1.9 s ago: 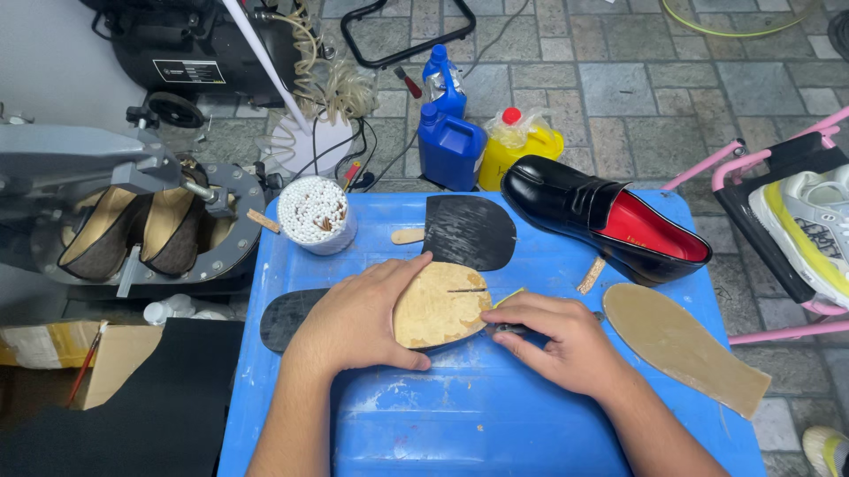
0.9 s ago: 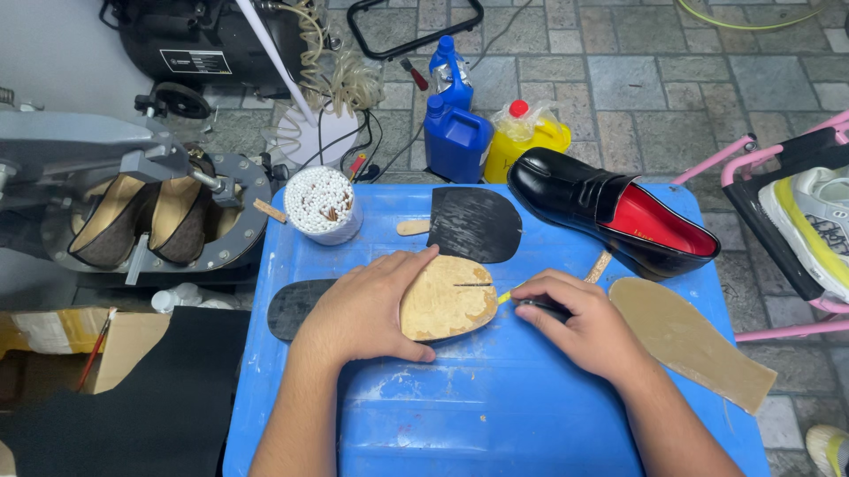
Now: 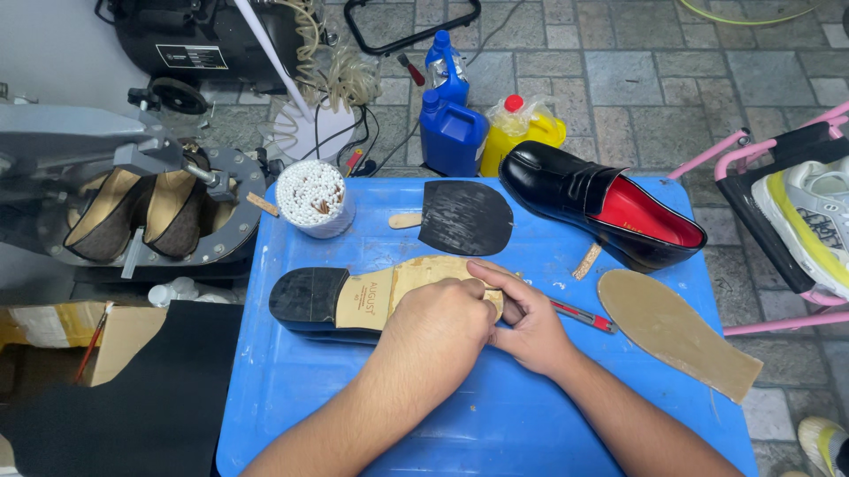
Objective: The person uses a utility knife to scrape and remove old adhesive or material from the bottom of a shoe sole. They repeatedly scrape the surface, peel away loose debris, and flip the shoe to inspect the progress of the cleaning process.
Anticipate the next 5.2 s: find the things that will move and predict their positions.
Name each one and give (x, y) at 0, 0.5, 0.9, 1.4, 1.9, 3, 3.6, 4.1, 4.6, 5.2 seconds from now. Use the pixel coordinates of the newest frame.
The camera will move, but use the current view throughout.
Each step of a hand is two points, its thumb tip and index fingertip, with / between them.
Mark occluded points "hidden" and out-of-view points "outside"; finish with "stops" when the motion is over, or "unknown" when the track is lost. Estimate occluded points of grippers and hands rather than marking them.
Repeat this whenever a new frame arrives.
black loafer with smooth scraped sole: (385, 301) (387, 300) (388, 300) (384, 298) (381, 302) (385, 299) (406, 295) (447, 293) (450, 284) (441, 292)
left hand: (474, 335)/(470, 325) (484, 327)/(471, 314) (481, 302)/(469, 295) (481, 341)/(476, 335) (483, 332)/(493, 318) (494, 344)/(502, 329) (419, 353)/(420, 267) (444, 337)/(486, 302) (457, 325)/(499, 297) (465, 343)/(495, 302)
right hand: (475, 337)/(474, 267) (477, 335)/(472, 271) (477, 344)/(471, 278) (480, 338)/(474, 274) (476, 337)/(471, 285) (478, 335)/(475, 294) (479, 354)/(483, 301) (519, 382)/(506, 313) (531, 354)/(513, 329) (546, 360)/(538, 349)

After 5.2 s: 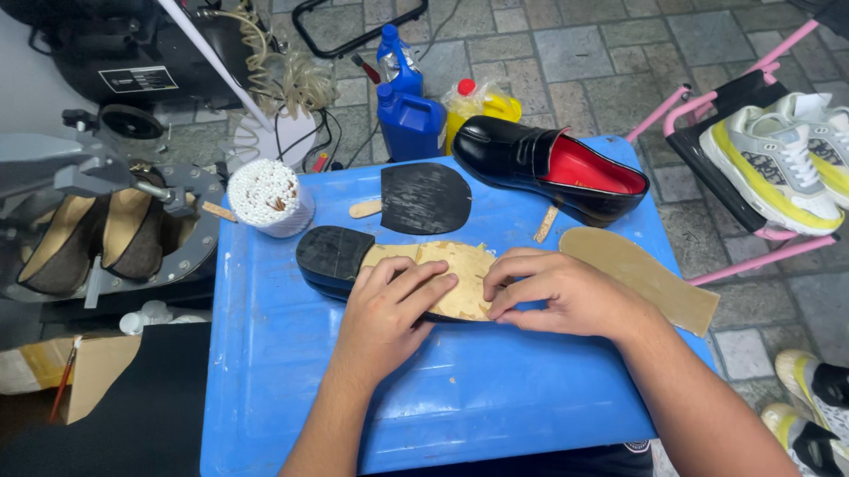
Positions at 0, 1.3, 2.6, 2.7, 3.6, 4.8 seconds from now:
black loafer with smooth scraped sole: (401, 274) (374, 315) (385, 282) (386, 284) (371, 286) (376, 289)
red and silver utility knife: (540, 282) (540, 282) (493, 269) (496, 271) (496, 278) (500, 281)
left hand: (431, 323)/(453, 277) (412, 352)/(409, 294) (441, 314)/(387, 212) (443, 315)/(387, 215) (417, 342)/(401, 221) (413, 343)/(407, 228)
right hand: (508, 327)/(499, 317) (480, 289)/(465, 275) (474, 279)/(471, 264) (473, 277)/(467, 264) (462, 310)/(455, 295) (462, 313)/(455, 298)

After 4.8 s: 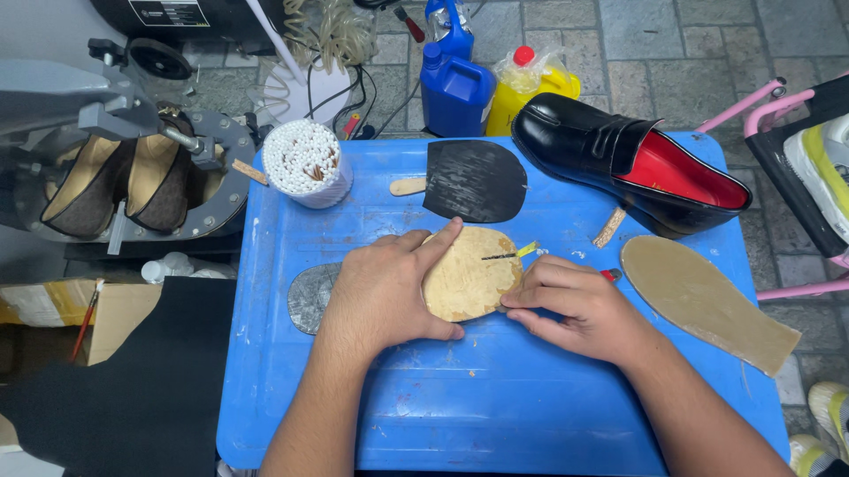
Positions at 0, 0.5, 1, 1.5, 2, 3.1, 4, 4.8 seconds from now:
black loafer with smooth scraped sole: (418, 281) (416, 280) (416, 279) (416, 280) (422, 273) (429, 305) stops
left hand: (453, 345)/(458, 215) (453, 345)/(460, 214) (451, 344)/(456, 212) (453, 344)/(456, 212) (467, 337)/(453, 182) (466, 292)/(463, 270) (472, 287)/(467, 270) (472, 285)/(465, 265)
right hand: (513, 320)/(508, 303) (508, 326)/(493, 307) (503, 316)/(490, 300) (505, 322)/(491, 303) (529, 281)/(526, 265) (527, 289)/(523, 268) (493, 294)/(485, 270) (492, 290)/(488, 266)

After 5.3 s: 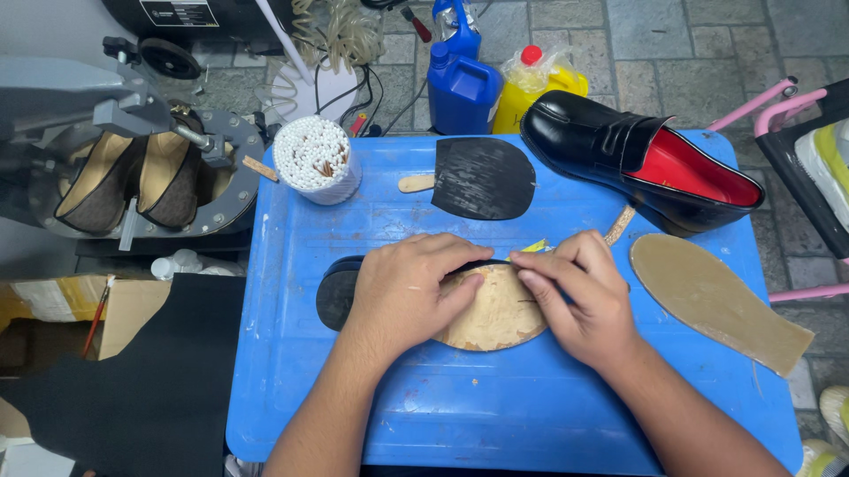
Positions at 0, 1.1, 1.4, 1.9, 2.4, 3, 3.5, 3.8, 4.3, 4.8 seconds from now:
black loafer with smooth scraped sole: (435, 301) (437, 295) (441, 297) (438, 298) (438, 301) (372, 328) (319, 316) (309, 335) stops
black loafer with rough glue-covered sole: (641, 160) (641, 160) (641, 160) (641, 160) (641, 160) (641, 160) (641, 160) (641, 160) (628, 149) (666, 118)
red and silver utility knife: (557, 280) (601, 278) stops
left hand: (480, 280)/(484, 257) (494, 245)/(485, 243) (465, 257)/(468, 246) (453, 250)/(449, 247) (460, 296)/(458, 260) (354, 389)/(304, 349) (336, 393)/(294, 387) (441, 374)/(409, 345) (496, 371)/(462, 334) (520, 402)/(482, 352)
right hand: (522, 278)/(520, 254) (511, 277)/(509, 247) (507, 279)/(505, 251) (508, 283)/(507, 259) (511, 285)/(509, 254) (498, 347)/(491, 307) (624, 237)/(636, 213) (702, 212)/(753, 162) (670, 204)/(705, 185) (680, 203)/(691, 201)

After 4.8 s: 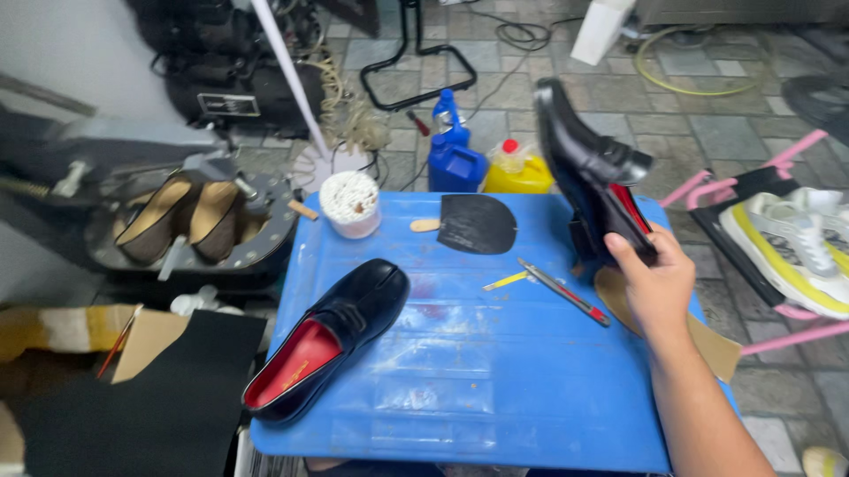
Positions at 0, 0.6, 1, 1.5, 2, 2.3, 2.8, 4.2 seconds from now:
black loafer with smooth scraped sole: (329, 338) (329, 338) (329, 338) (329, 338) (329, 338) (329, 338) (329, 338) (608, 204)
black loafer with rough glue-covered sole: (594, 179) (539, 189) (538, 205) (532, 218) (491, 252) (464, 262) (463, 320) (482, 348)
left hand: (499, 380)/(468, 340) outside/(628, 423) (426, 367)/(388, 330) (402, 329)/(348, 293) (487, 253)/(465, 225) (447, 259)/(425, 244) (429, 318)/(434, 310) (598, 223)/(594, 211)
right hand: (611, 237)/(621, 238) (584, 261)/(575, 256) (594, 270)/(556, 260) (593, 274)/(543, 268) (543, 311)/(505, 280) (563, 284)/(542, 260) (544, 287)/(527, 271) (525, 363)/(504, 318)

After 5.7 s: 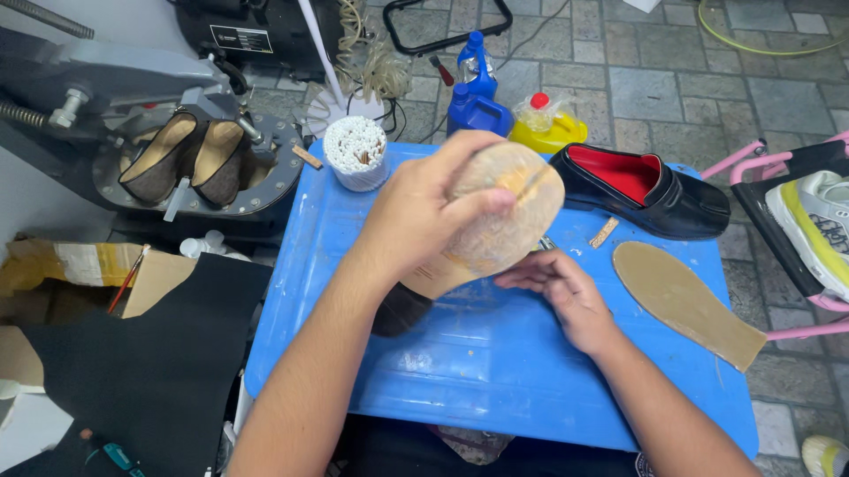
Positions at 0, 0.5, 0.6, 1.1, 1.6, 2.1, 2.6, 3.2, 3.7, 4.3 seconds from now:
black loafer with rough glue-covered sole: (467, 236) (449, 260) (451, 260) (448, 247) (442, 261) (445, 264) (445, 261) (440, 264) (442, 267) (450, 272)
left hand: (503, 201)/(495, 148) (526, 273)/(547, 225) (523, 267)/(532, 229) (502, 252)/(515, 223) (523, 280)/(527, 262) (526, 278)/(522, 252) (527, 289)/(528, 272) (544, 297)/(551, 274) (553, 299)/(553, 280) (496, 277)/(494, 249)
right hand: (558, 287)/(520, 264) (538, 268)/(533, 233) (539, 266)/(530, 238) (545, 259)/(533, 241) (544, 258)/(528, 241) (541, 258)/(528, 238) (543, 252)/(530, 238) (538, 259)/(525, 250) (544, 256)/(527, 247) (544, 252)/(523, 248)

